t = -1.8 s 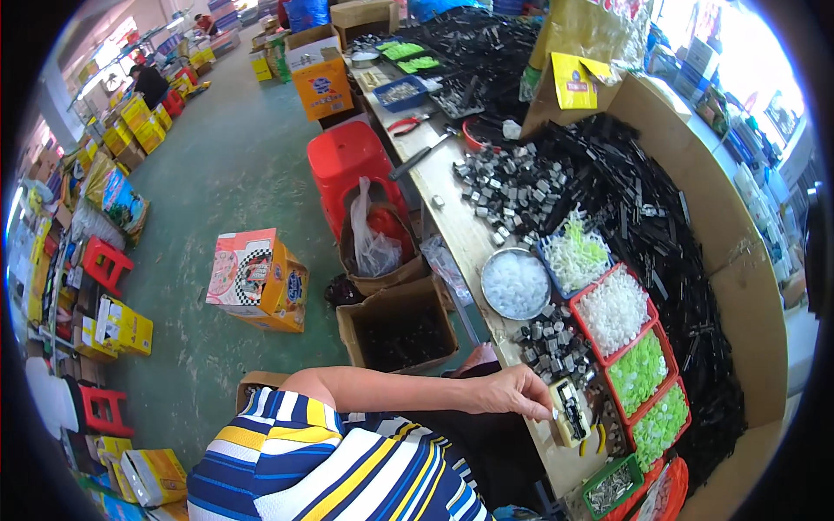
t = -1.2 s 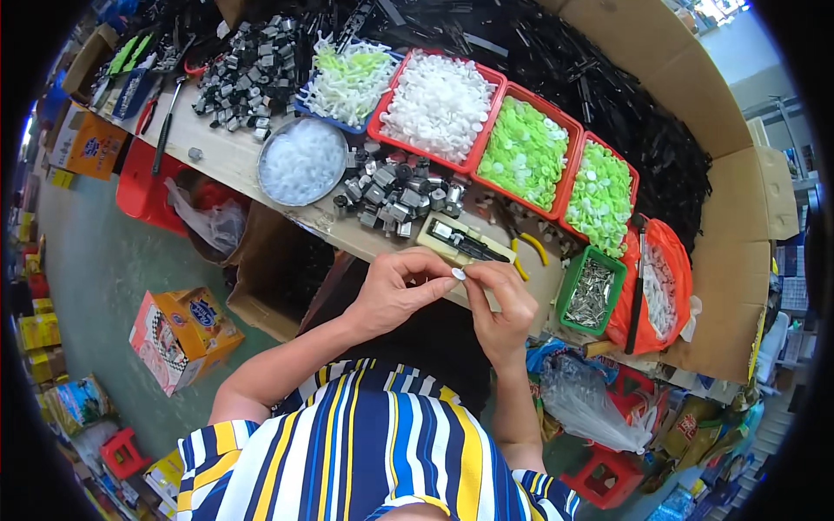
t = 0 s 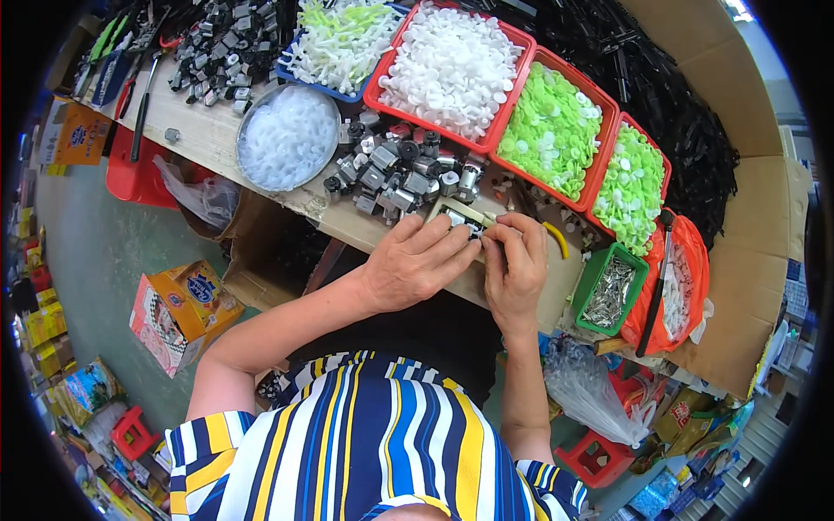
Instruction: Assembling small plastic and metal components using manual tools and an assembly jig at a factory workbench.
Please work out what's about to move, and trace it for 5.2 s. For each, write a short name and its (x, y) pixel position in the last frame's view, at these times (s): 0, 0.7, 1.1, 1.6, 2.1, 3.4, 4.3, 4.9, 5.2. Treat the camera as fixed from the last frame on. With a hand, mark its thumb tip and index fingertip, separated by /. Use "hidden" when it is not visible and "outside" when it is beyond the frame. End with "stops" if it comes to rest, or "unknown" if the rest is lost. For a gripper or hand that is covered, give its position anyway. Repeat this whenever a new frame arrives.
thin metal pin: hidden hidden hidden hidden hidden hidden (691, 234) (665, 277) (615, 279)
left hand: (450, 264)/(471, 240) (440, 263)/(463, 242) (437, 261)/(450, 235) (446, 253)/(463, 239) (552, 216)/(561, 204) (602, 219)/(612, 217) (612, 236)/(629, 236) (649, 239)/(655, 237) (617, 251)/(612, 244)
right hand: (485, 239)/(493, 232) (484, 242)/(488, 234) (487, 242)/(493, 228) (539, 261)/(551, 244) (617, 280)/(622, 279) (660, 184)/(658, 186) (706, 243)/(700, 237) (667, 288)/(663, 288) (613, 287)/(625, 289)

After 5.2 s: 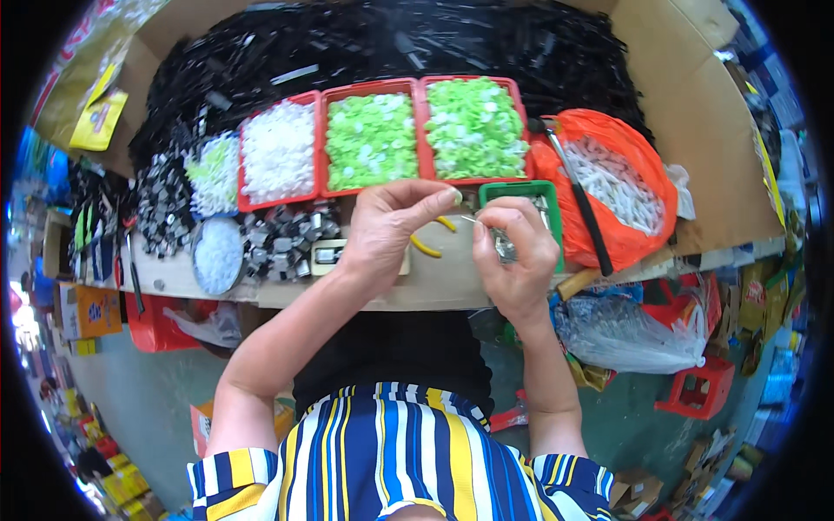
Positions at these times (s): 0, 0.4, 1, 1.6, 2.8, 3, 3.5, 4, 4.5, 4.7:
thin metal pin: (468, 219) (402, 225) (389, 234) (392, 234) (368, 249) (367, 256) hidden hidden hidden hidden
small green plastic gear: (457, 198) (396, 218) (385, 224) (389, 233) (369, 256) (368, 263) (380, 258) (369, 253) (365, 256) hidden
left hand: (449, 194)/(453, 191) (386, 220)/(392, 215) (378, 224)/(381, 219) (377, 237)/(386, 230) (359, 263)/(365, 241) (366, 273)/(367, 245) (360, 280)/(347, 248) (358, 286)/(360, 265) stops
right hand: (477, 227)/(483, 220) (410, 236)/(410, 230) (401, 246)/(399, 237) (407, 236)/(410, 227) (380, 263)/(380, 253) (379, 272)/(375, 263) (390, 257)/(385, 248) (377, 256)/(375, 251) (379, 259)/(379, 251) (379, 254)/(374, 243)

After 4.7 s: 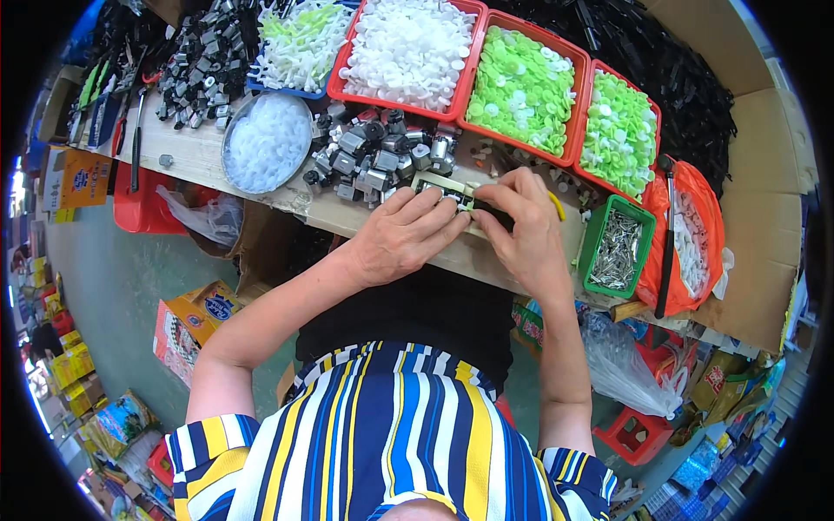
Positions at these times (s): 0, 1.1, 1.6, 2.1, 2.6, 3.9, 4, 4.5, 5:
light green plastic rod: hidden hidden hidden hidden (286, 16) (259, 99) (263, 112) (249, 116) (354, 170)
white plastic sleeve piece: hidden hidden hidden hidden hidden hidden hidden (690, 248) (453, 206)
left hand: (434, 237)/(462, 215) (438, 242)/(451, 220) (357, 152)/(352, 127) (273, 19)/(264, 29) (281, 12)/(272, 16) (255, 104)/(248, 104) (261, 113)/(255, 112) (249, 120)/(242, 116) (330, 159)/(326, 150)
right hand: (484, 213)/(486, 199) (683, 257)/(691, 247) (692, 251)/(694, 257) (699, 238)/(702, 246) (688, 234)/(691, 240) (686, 219)/(690, 218) (686, 217)/(690, 216) (677, 224)/(683, 216) (456, 219)/(452, 209)

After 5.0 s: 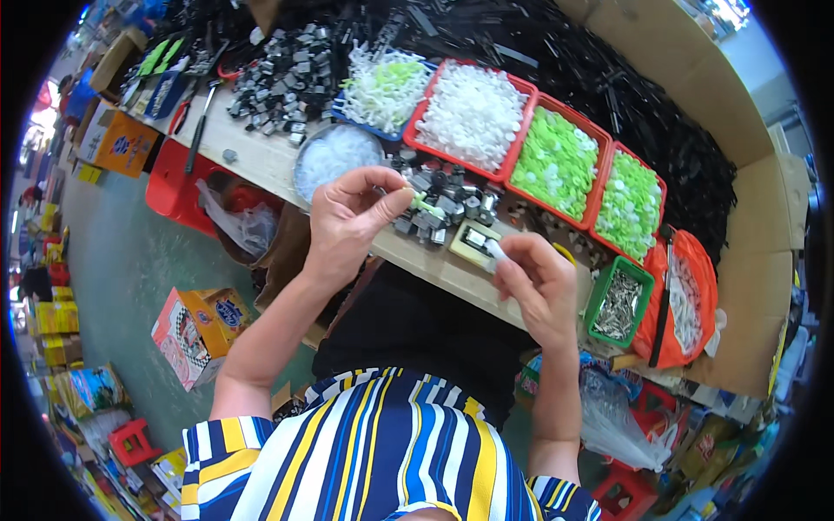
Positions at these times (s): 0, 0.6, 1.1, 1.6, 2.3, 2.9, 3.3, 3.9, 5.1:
long black plastic cover: hidden hidden hidden hidden hidden hidden hidden (678, 152) (506, 283)
light green plastic rod: (427, 206) (470, 239) (485, 242) (512, 251) (518, 260) (521, 261) (514, 261) (514, 261) hidden
white plastic sleeve piece: (496, 250) (490, 261) (502, 258) (545, 272) (529, 271) stops
left hand: (409, 193)/(406, 185) (456, 235)/(454, 225) (476, 238)/(474, 233) (488, 257)/(491, 241) (500, 263)/(511, 251) (503, 267)/(514, 258) (497, 266)/(510, 254) (489, 258)/(507, 243) (485, 289)/(492, 273)
right hand: (498, 260)/(495, 252) (498, 261)/(491, 258) (500, 278)/(515, 252) (547, 288)/(557, 271) (528, 288)/(539, 271) (536, 286)/(546, 274) (632, 245)/(640, 237) (671, 166)/(677, 170) (511, 304)/(519, 275)

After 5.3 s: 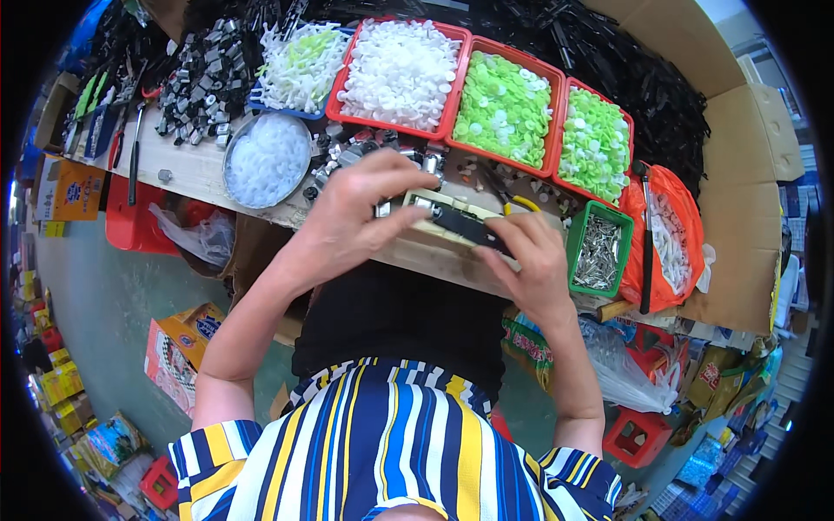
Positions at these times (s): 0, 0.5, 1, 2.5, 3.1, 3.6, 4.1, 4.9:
small hammer with black grip: (648, 238) (648, 238) (648, 238) (590, 258) (517, 251) (481, 225) (488, 214) (519, 224)
long black plastic cover: (465, 227) (447, 215) (472, 222) (465, 214) stops
left hand: (420, 213)/(428, 184) (402, 205)/(408, 178) (440, 243)/(461, 217) (448, 244)/(457, 225) (455, 255)/(464, 227) (456, 269)/(466, 237) (456, 267)/(467, 238) (446, 254)/(462, 226)
right hand: (484, 250)/(493, 224) (467, 235)/(474, 211) (468, 236)/(474, 214) (570, 280)/(575, 258) (522, 267)/(526, 238) (502, 240)/(497, 208) (498, 229)/(496, 196) (521, 236)/(527, 206)

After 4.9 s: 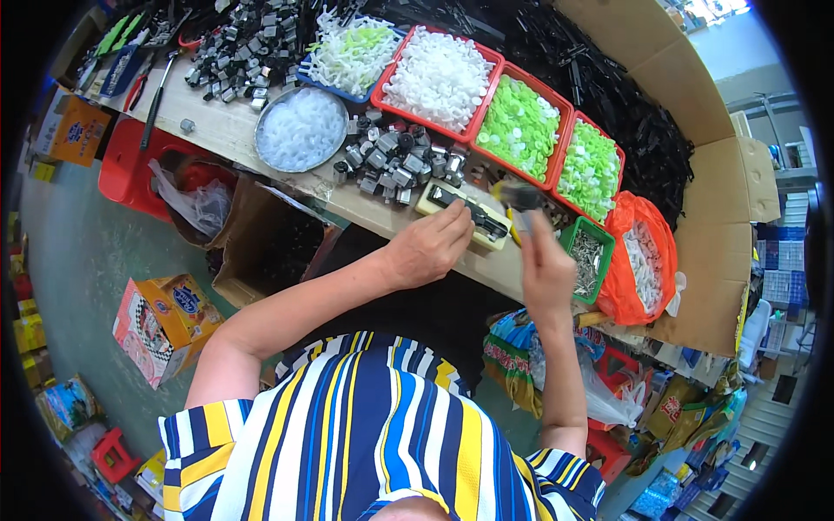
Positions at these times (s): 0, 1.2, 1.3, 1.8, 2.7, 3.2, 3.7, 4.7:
small hammer with black grip: (525, 221) (625, 222) (638, 225) (636, 250) stops
yellow-handled pliers: (512, 224) (512, 224) (512, 224) (512, 224) (512, 224) (512, 209) (524, 232) (499, 266)
black plastic housing with motor: (469, 216) (469, 216) (478, 225) (467, 174) (443, 217) (423, 222) (437, 222) (436, 279)
long black plastic cover: (470, 214) (470, 214) (482, 225) (467, 174) (444, 217) (421, 221) (438, 222) (433, 278)
left hand: (451, 245)/(469, 221) (462, 219)/(481, 201) (463, 222)/(486, 206) (502, 153)/(495, 151) (465, 155)/(463, 191) (433, 171)/(448, 198) (456, 210)/(463, 212) (461, 240)/(475, 279)
right hand: (522, 235)/(530, 210) (621, 228)/(625, 225) (635, 226)/(640, 226) (523, 257)/(542, 232) (459, 275)/(483, 245) (516, 231)/(521, 219) (529, 255)/(524, 241) (509, 284)/(507, 275)

